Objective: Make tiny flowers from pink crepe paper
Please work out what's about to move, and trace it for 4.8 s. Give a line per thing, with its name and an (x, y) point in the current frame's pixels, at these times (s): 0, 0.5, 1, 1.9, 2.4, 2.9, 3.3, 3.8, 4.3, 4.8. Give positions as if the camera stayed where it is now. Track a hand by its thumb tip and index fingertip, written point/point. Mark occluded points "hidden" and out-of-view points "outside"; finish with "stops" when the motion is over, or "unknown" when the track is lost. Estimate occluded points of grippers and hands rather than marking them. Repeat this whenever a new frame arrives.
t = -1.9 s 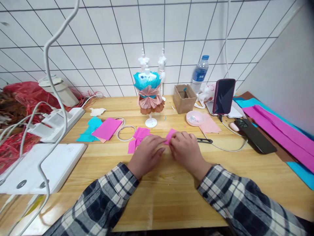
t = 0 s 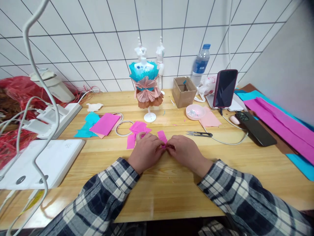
small pink crepe paper piece: (163, 138) (164, 139) (167, 140) (164, 141) (164, 141) (165, 142) (166, 143) (166, 145) stops

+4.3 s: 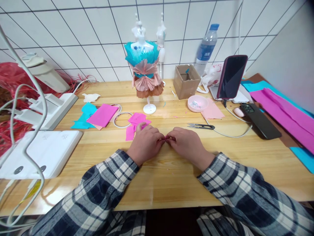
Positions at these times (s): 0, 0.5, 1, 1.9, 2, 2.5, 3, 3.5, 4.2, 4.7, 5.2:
small pink crepe paper piece: (166, 138) (166, 140) (166, 139) (166, 139) (165, 139) (165, 140) (163, 134) (163, 134) (163, 132) (165, 131) (165, 130)
right hand: (169, 139)/(168, 140) (169, 139)/(170, 140) (169, 138)/(168, 139) (169, 138)/(170, 140) (170, 138)/(171, 141) (168, 140)/(169, 143) (187, 124)/(185, 124) (186, 130)/(186, 133) (164, 137)/(163, 138) (165, 133)/(164, 136) (166, 131)/(165, 135)

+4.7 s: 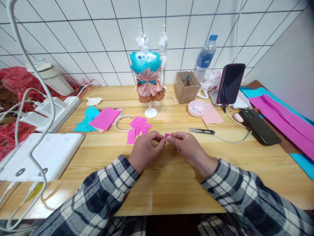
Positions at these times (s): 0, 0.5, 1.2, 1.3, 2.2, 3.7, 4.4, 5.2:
left hand: (164, 140)/(163, 142) (165, 138)/(165, 140) (166, 138)/(166, 139) (165, 138)/(165, 139) (166, 139)/(166, 141) (165, 140)/(166, 143) (165, 138)/(166, 141) (169, 141)/(166, 134)
right hand: (166, 137)/(166, 140) (167, 135)/(167, 139) (167, 138)/(171, 143) (167, 138)/(170, 142) (169, 141)/(169, 143) (170, 142)/(170, 142) (170, 141)/(168, 137) (169, 139)/(171, 139)

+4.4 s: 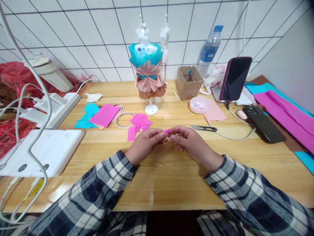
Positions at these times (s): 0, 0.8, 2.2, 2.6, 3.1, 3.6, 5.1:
left hand: (166, 135)/(167, 138) (170, 138)/(167, 132) (168, 136)/(169, 140) (167, 136)/(168, 141) (171, 139)/(171, 146) (169, 138)/(169, 147) (170, 139)/(168, 141)

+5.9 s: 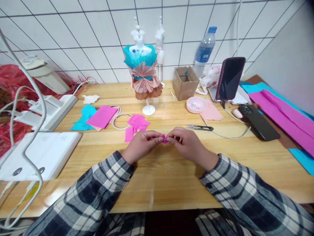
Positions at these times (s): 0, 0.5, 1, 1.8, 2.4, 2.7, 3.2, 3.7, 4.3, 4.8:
left hand: (164, 138)/(165, 141) (167, 142)/(165, 142) (164, 137)/(161, 137) (167, 141)/(165, 142) (164, 135)/(161, 127) (167, 139)/(165, 136) (164, 145)/(164, 147) (165, 145)/(164, 147) (167, 141)/(163, 144) (165, 145)/(162, 148)
right hand: (168, 139)/(167, 142) (168, 138)/(164, 135) (167, 137)/(169, 140) (167, 138)/(166, 137) (168, 135)/(168, 136) (169, 134)/(169, 135) (165, 143)/(166, 142) (164, 143)/(167, 143) (164, 138)/(164, 128) (168, 136)/(167, 135)

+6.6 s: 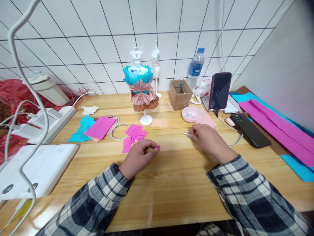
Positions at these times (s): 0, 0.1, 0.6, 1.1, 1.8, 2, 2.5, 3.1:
black thread snips: (189, 134) (187, 126) (172, 145) (166, 143) (161, 148) (161, 147) (161, 148) (176, 144)
right hand: (190, 134)/(193, 135) (187, 129)/(187, 130) (164, 150)/(165, 151) (165, 146)/(163, 151) (162, 149)/(165, 157) (161, 149)/(164, 157) (161, 150)/(164, 158) (164, 148)/(163, 140)

